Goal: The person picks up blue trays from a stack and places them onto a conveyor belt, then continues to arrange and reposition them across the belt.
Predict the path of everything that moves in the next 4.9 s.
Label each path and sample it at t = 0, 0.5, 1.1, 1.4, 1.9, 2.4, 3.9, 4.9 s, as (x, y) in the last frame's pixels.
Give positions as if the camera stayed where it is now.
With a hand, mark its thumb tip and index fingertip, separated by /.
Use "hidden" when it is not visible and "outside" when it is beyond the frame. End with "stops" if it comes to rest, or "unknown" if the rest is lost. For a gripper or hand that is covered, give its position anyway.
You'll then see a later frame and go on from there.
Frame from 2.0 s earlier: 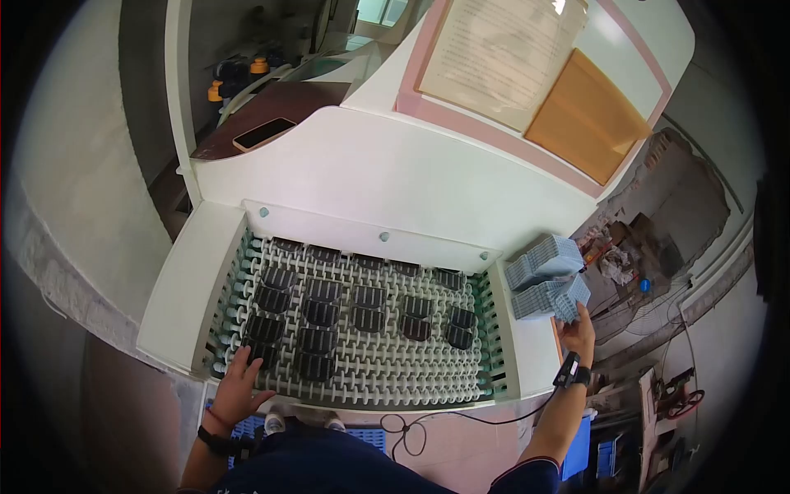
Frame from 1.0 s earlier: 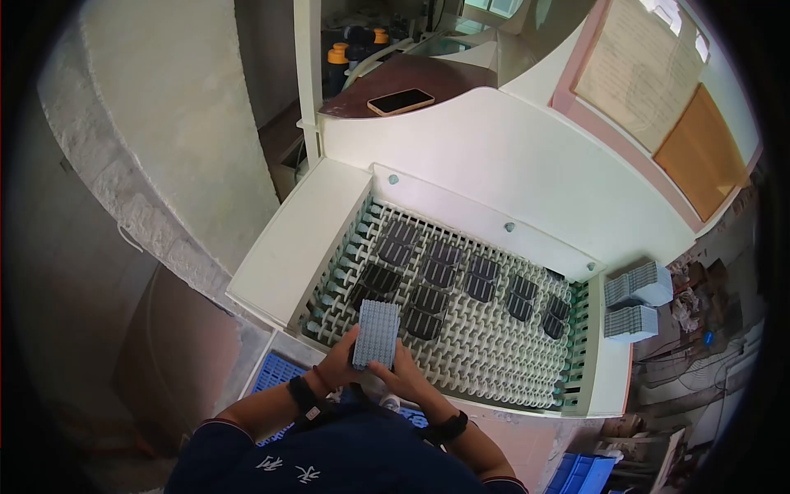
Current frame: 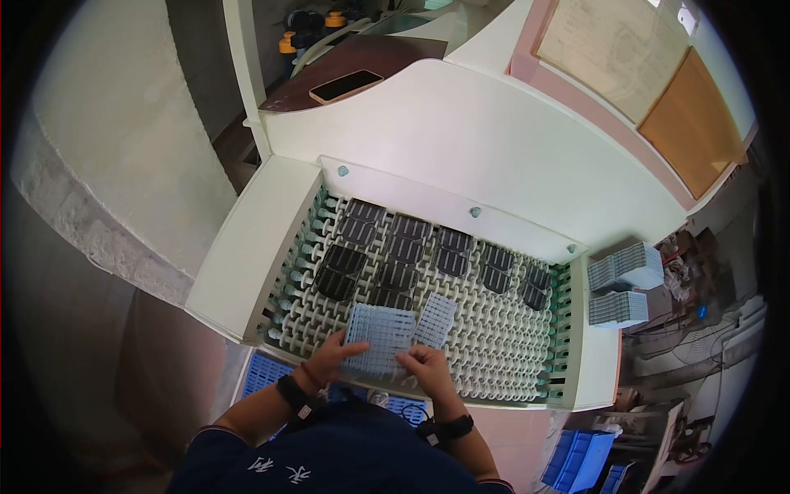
stack of blue trays: (368, 338) (383, 343) (341, 352) (308, 365) (280, 377) (281, 373) (291, 364) (357, 362)
blue tray: (394, 340) (473, 311) stops
blue tray: hidden hidden (519, 330) (513, 270) stops
blue tray: hidden hidden (466, 361) (464, 358) (354, 342) (319, 267) stops
blue tray: hidden hidden hidden hidden hidden hidden (396, 345) (406, 311)
left hand: (365, 346)/(374, 334) (375, 353)/(383, 341) (332, 356)/(347, 346) (287, 367)/(316, 353) (269, 385)/(282, 366) (272, 382)/(284, 364) (278, 370)/(292, 355) (347, 369)/(359, 353)
right hand: (400, 356)/(398, 360) (434, 354)/(442, 347) (522, 347)/(529, 350) (474, 369)/(480, 348) (373, 349)/(373, 353) (347, 351)/(351, 351) (420, 350)/(421, 356) (499, 355)/(509, 353)

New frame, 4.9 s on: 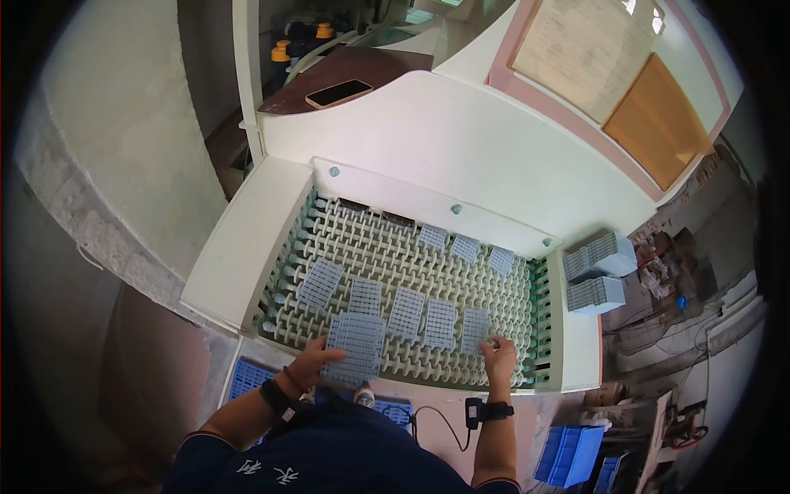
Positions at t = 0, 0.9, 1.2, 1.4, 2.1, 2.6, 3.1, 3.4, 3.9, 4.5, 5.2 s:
stack of blue trays: (353, 348) (345, 346) (331, 349) (293, 354) (296, 348) (302, 344) (325, 345) (346, 346) (361, 344) (361, 340) (315, 350)
blue tray: (475, 331) (470, 259) stops
blue tray: hidden (510, 320) (497, 269) stops
blue tray: hidden hidden (341, 347) (354, 324) (314, 289) stops
blue tray: hidden hidden hidden hidden (286, 340) (343, 314) (359, 254) stops
blue tray: hidden hidden hidden hidden hidden hidden (399, 321) (406, 246) stops
blue tray: hidden hidden hidden hidden hidden hidden hidden (434, 324) (431, 296) stops
blue tray: hidden hidden hidden hidden hidden hidden hidden hidden (478, 328) (464, 298) (464, 298)
blue tray: hidden hidden hidden hidden hidden hidden hidden hidden hidden (502, 322) (486, 307)
left hand: (344, 354)/(354, 340) (336, 350)/(343, 337) (326, 352)/(331, 342) (288, 356)/(296, 345) (291, 346)/(299, 339) (298, 346)/(304, 336) (312, 343)/(328, 333) (340, 349)/(349, 336) (353, 344)/(366, 333) (351, 339)/(364, 327) (317, 352)/(323, 339)
right hand: (485, 342)/(494, 340) (491, 336)/(503, 333) (361, 358)/(362, 360) (370, 338)/(369, 345) (323, 350)/(326, 358) (364, 337)/(369, 342) (426, 334)/(425, 340) (427, 345)/(432, 343) (488, 337)/(494, 336) (508, 336)/(504, 338) (372, 345)/(373, 351)

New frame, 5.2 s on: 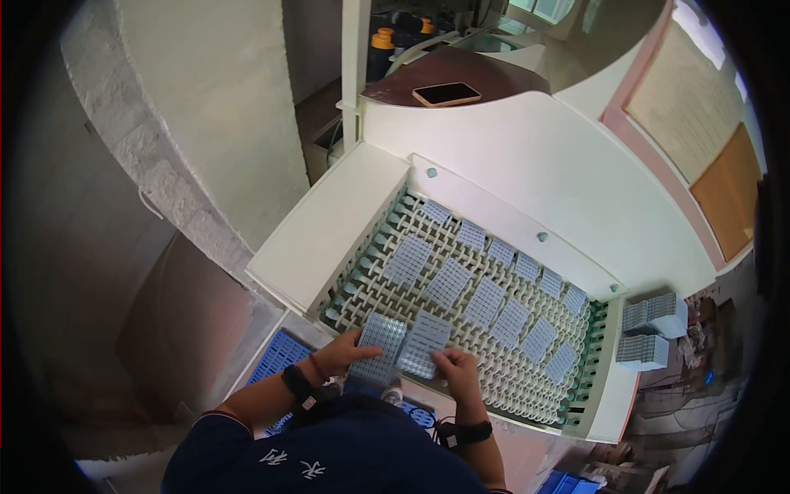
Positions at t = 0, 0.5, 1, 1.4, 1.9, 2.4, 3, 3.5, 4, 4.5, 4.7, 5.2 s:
stack of blue trays: (378, 348) (336, 353) (376, 347) (372, 345) (391, 356) (411, 358) (400, 357) (334, 352) (352, 347) (381, 346) (377, 341) (386, 347)
blue tray: (423, 345) (377, 317) (432, 223) stops
blue tray: hidden hidden (399, 347) (497, 261) stops
blue tray: hidden hidden hidden (487, 354) (508, 334) stops
blue tray: hidden hidden hidden hidden (530, 368) (539, 337) (549, 292) stops
blue tray: hidden hidden hidden hidden hidden (539, 358) (573, 311) stops
blue tray: hidden hidden hidden hidden hidden hidden (417, 360) (382, 330) (390, 295) stops
blue tray: hidden hidden hidden hidden hidden hidden hidden hidden (370, 345) (432, 313) stops
blue tray: hidden hidden hidden hidden hidden hidden hidden hidden hidden (384, 345) (443, 343) (476, 315)
left hand: (380, 352)/(387, 339) (317, 349)/(342, 339) (378, 350)/(388, 338) (373, 348)/(381, 338) (380, 359)/(396, 344) (399, 353)/(420, 345) (395, 360)/(404, 346) (328, 351)/(342, 339) (345, 346)/(358, 333) (377, 345)/(387, 333) stops
right hand: (435, 355)/(433, 360) (394, 331)/(393, 337) (413, 361)/(411, 364) (494, 365)/(489, 373) (530, 380)/(534, 382) (537, 376)/(533, 376) (428, 371)/(427, 370) (402, 340)/(399, 345) (394, 350)/(395, 354) (401, 361)/(400, 366) (453, 355)/(453, 361) (535, 373)/(532, 380)

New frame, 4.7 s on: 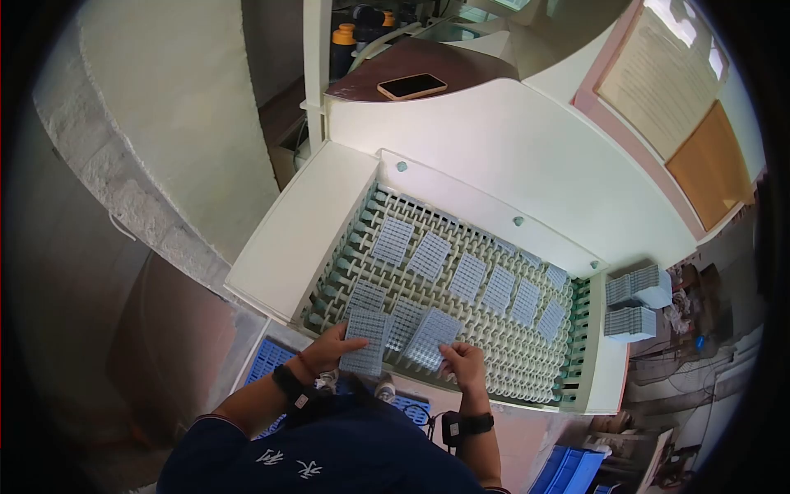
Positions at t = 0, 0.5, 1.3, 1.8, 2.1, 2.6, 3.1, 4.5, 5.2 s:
stack of blue trays: (364, 342) (375, 347) (409, 349) (341, 352) (330, 355) (343, 347) (335, 342) (382, 352) (433, 350)
blue tray: (432, 338) (462, 308) stops
blue tray: hidden (513, 352) (518, 326) stops
blue tray: hidden hidden (534, 345) (561, 290) stops
blue tray: hidden hidden hidden (491, 357) (394, 273) stops
blue tray: hidden hidden hidden hidden hidden (365, 345) (442, 280) stops
blue tray: hidden hidden hidden hidden hidden hidden (450, 348) (476, 302) (476, 302)
blue tray: hidden hidden hidden hidden hidden hidden hidden (526, 350) (537, 326)
left hand: (365, 343)/(373, 331) (362, 345)/(378, 333) (403, 351)/(411, 336) (320, 357)/(340, 338) (315, 362)/(330, 341) (342, 353)/(349, 336) (336, 348)/(344, 333) (370, 352)/(387, 338) (430, 350)/(436, 339)
right hand: (442, 347)/(442, 353) (525, 356)/(523, 362) (534, 358)/(530, 361) (495, 371)/(493, 372) (369, 353)/(369, 356) (387, 355)/(389, 362) (459, 357)/(461, 363) (512, 376)/(538, 328) (551, 364)/(551, 369)

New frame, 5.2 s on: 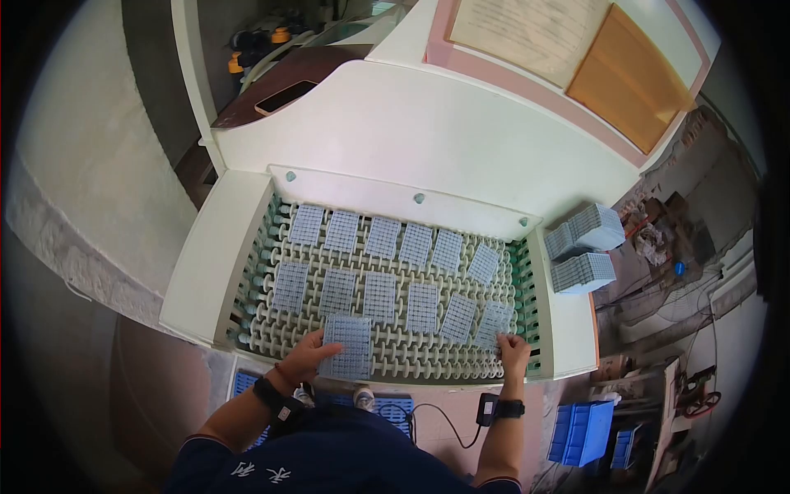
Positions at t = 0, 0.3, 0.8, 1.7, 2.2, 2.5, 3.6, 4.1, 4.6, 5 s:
stack of blue trays: (346, 347) (329, 352) (263, 353) (290, 361) (282, 357) (289, 360) (355, 344) (275, 342) hidden hidden
blue tray: (492, 326) (474, 253) stops
blue tray: hidden hidden (324, 338) (286, 266) stops
blue tray: hidden hidden hidden (310, 361) (373, 334) (371, 329) (360, 290) stops
blue tray: hidden hidden hidden hidden (407, 342) (407, 334) (405, 295) stops
blue tray: hidden hidden hidden hidden hidden hidden (410, 337) (477, 334) (480, 305) (480, 305)
left hand: (341, 348)/(348, 335) (323, 352)/(331, 339) (265, 355)/(271, 344) (282, 365)/(293, 354) (280, 357)/(288, 349) (284, 358)/(293, 351) (353, 348)/(360, 339) (272, 345)/(272, 337) (266, 348)/(249, 319) (292, 357)/(282, 330)
right hand: (498, 336)/(500, 341) (449, 336)/(464, 329) (344, 345)/(346, 353) (315, 373)/(316, 374) (421, 348)/(424, 351) (378, 350)/(398, 306) (425, 353)/(422, 354) (485, 349)/(483, 351) (336, 363)/(337, 364) (317, 379)/(313, 356)

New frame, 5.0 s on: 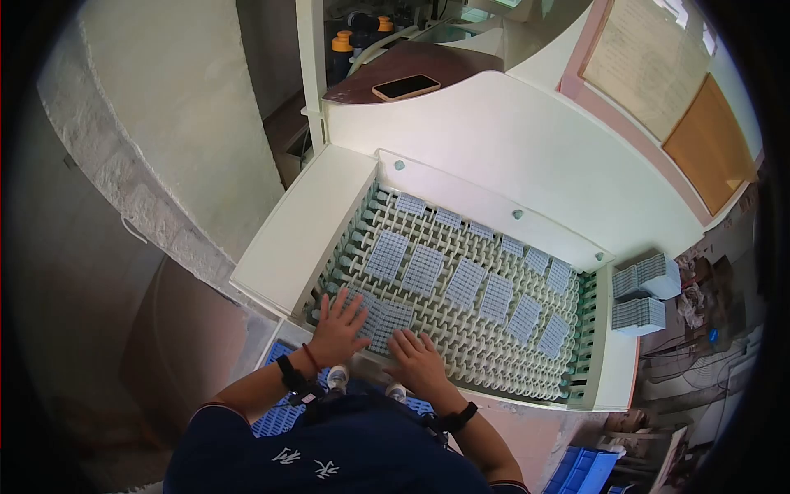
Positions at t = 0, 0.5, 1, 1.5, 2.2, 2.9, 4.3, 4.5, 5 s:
blue tray: (354, 309) (360, 292) stops
blue tray: (375, 321) (400, 318) (426, 308) (444, 279) stops
blue tray: (394, 329) (436, 338) (460, 268) stops
stack of blue trays: hidden hidden (656, 315) (653, 316) (592, 336) (417, 325) (397, 325) (385, 328) (305, 357)
blue tray: hidden hidden hidden hidden hidden (449, 320) (497, 283) stops
blue tray: hidden hidden hidden hidden hidden hidden hidden (393, 331) (362, 307)
left hand: (368, 343)/(365, 314) (401, 345)/(394, 317) (407, 326)/(403, 312) (413, 358)/(431, 342) (436, 335)/(440, 314) (407, 324)/(419, 313) (385, 334)/(395, 318) (378, 338)/(385, 323) (292, 363)/(314, 345)
right hand: (390, 369)/(393, 345) (425, 375)/(433, 352) (606, 352)/(617, 352) (648, 333)/(654, 335) (591, 361)/(586, 354) (464, 333)/(460, 338) (471, 334)/(472, 331) (406, 344)/(405, 348) (374, 320)/(375, 326)

